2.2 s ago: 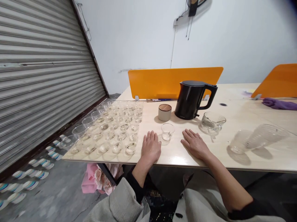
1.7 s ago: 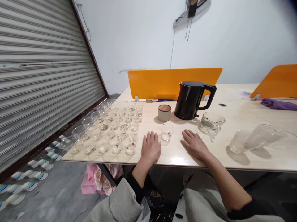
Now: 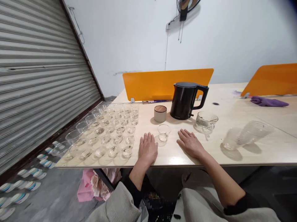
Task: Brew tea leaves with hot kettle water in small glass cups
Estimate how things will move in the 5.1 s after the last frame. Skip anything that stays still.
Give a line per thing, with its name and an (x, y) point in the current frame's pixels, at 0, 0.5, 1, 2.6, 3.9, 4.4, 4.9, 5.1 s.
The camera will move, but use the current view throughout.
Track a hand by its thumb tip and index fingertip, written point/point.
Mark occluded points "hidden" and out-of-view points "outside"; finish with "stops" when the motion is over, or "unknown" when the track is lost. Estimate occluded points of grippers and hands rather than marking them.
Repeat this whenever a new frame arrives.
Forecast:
thin gold spoon: (211, 121) (211, 121) (211, 121) (220, 110) (170, 135) (167, 131) (168, 135) (168, 133)
right hand: (179, 140)/(178, 132) (179, 140)/(179, 132) (179, 140)/(178, 132) (233, 112)/(227, 112) (179, 134)/(173, 137) (174, 134)/(173, 136) (176, 138)/(175, 140) (175, 137)/(173, 139)

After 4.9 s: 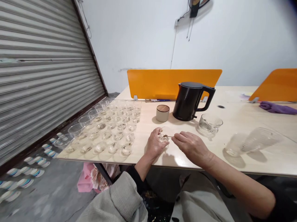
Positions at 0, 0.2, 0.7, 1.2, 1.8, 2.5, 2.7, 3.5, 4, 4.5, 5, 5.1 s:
thin gold spoon: (169, 136) (169, 134) (171, 137) (172, 136) (171, 137) (172, 135) (174, 134) (222, 114) (213, 126) stops
right hand: (177, 139)/(175, 142) (176, 139)/(174, 140) (183, 136)/(177, 139) (182, 139)/(177, 141) (180, 141)/(176, 142) (186, 135)/(177, 138) (192, 135)/(180, 134) (236, 116)/(230, 112) (221, 124)/(219, 123) (204, 129)/(206, 120) (169, 142)/(168, 134) (169, 141)/(168, 134)

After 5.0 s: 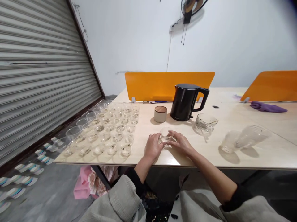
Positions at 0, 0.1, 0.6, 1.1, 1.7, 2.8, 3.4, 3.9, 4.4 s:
left hand: (163, 142)/(162, 135) (164, 142)/(163, 135) (156, 139)/(156, 130) (157, 140)/(159, 133) (156, 141)/(154, 133) (156, 141)/(152, 133) unknown
right hand: (167, 141)/(167, 134) (168, 140)/(166, 134) (176, 138)/(174, 128) (168, 141)/(166, 135) (178, 141)/(179, 133) stops

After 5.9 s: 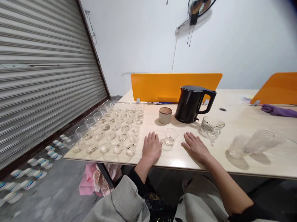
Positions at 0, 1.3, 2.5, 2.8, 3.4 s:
small clear plastic cup: (170, 137) (170, 137) (170, 137) (170, 137) (167, 122)
right hand: (183, 142)/(183, 135) (183, 142)/(184, 135) (182, 142)/(183, 134) (174, 142)/(179, 128) (166, 120)/(170, 112)

